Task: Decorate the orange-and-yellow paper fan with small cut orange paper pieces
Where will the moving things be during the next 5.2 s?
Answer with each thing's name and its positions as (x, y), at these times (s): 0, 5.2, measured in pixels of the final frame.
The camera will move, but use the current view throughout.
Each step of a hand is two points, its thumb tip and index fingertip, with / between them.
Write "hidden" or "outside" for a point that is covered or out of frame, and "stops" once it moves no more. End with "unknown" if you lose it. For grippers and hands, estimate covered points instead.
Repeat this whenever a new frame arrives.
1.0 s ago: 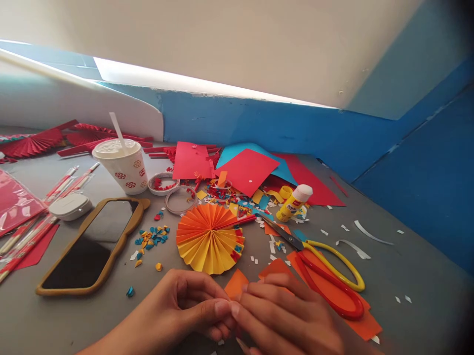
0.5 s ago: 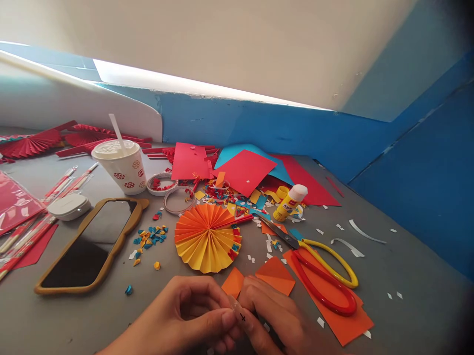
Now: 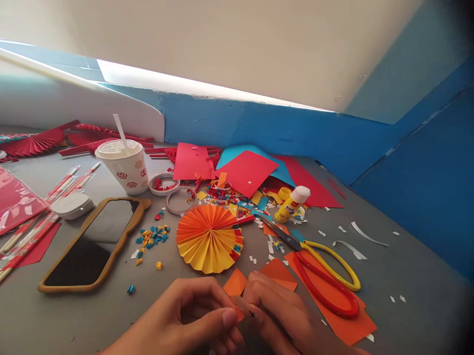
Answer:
red and yellow scissors: (306, 251) (334, 256)
tiny folded orange paper piece: (239, 314) (245, 250)
left hand: (242, 307)/(241, 326) (256, 247)/(239, 265)
right hand: (249, 310)/(250, 331) (329, 282)/(317, 295)

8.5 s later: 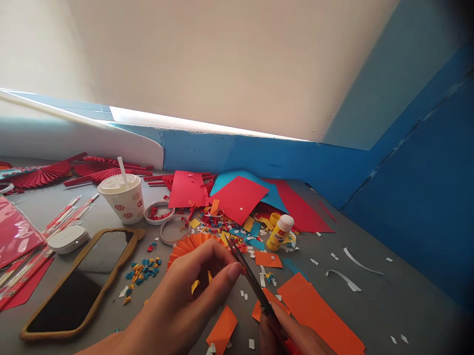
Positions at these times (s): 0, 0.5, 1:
red and yellow scissors: hidden (314, 271) (309, 297)
tiny folded orange paper piece: (242, 268) (234, 261) (231, 315)
small orange paper square: (267, 307) (298, 295) hidden
left hand: (244, 259)/(239, 281) (234, 256)/(227, 275) (236, 308)/(226, 326)

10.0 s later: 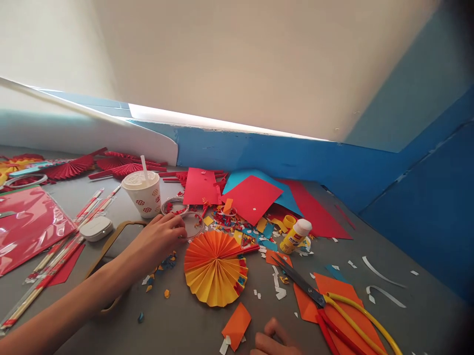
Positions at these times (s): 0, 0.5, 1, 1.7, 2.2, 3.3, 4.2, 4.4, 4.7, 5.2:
thin white tape roll: (191, 225) (195, 221) (226, 298) (235, 308) hidden (178, 225) stops
left hand: (189, 237)/(188, 240) (198, 241)/(200, 240) (228, 344)/(248, 330) outside (192, 243)/(204, 240) (236, 319)/(241, 332) (238, 301)/(234, 320) (216, 261)/(220, 271) (244, 333)/(242, 300) outside

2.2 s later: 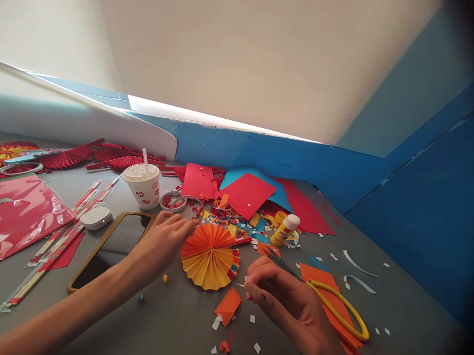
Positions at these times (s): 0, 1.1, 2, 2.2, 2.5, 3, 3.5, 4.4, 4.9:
tiny folded orange paper piece: (224, 346) (224, 346) (224, 346) (224, 346) (224, 346) hidden hidden (230, 295) (230, 298)
left hand: (190, 233)/(202, 230) (229, 297)/(233, 307) (231, 281)/(227, 298) (213, 247)/(216, 257) (235, 309)/(234, 282) (240, 354)/(236, 331) outside/(232, 336) (233, 291)/(219, 264) (232, 295)/(220, 263)
right hand: (256, 286)/(252, 295) (237, 290)/(238, 300) (246, 312)/(241, 329) (241, 329)/(238, 339) (271, 265)/(249, 288) (262, 271)/(251, 293) (262, 271)/(245, 299) (265, 270)/(234, 288) (262, 273)/(236, 292)

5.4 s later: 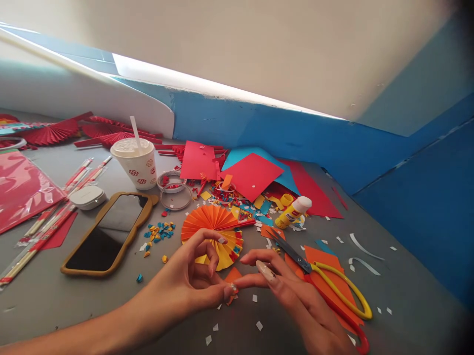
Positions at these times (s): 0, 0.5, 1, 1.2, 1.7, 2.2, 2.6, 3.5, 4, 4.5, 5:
tiny folded orange paper piece: (233, 289) (235, 288) (238, 285) (239, 284) (251, 333) (253, 349) hidden hidden (254, 352) (235, 277) (232, 273)
left hand: (239, 287)/(225, 245) (240, 284)/(224, 248) (236, 272)/(228, 251) (240, 284)/(229, 254) (252, 337)/(256, 270) outside/(263, 278) outside/(260, 279) outside/(270, 273) outside/(247, 258) (239, 274)/(244, 272) (235, 269)/(244, 270)
right hand: (268, 270)/(238, 281) (252, 288)/(235, 283) (268, 306)/(239, 289) (267, 300)/(241, 286) (261, 279)/(255, 267) (266, 285)/(265, 287) (271, 282)/(269, 289) (273, 285)/(271, 293) (270, 292)/(269, 299) (279, 262)/(243, 283) (274, 251)/(239, 269)

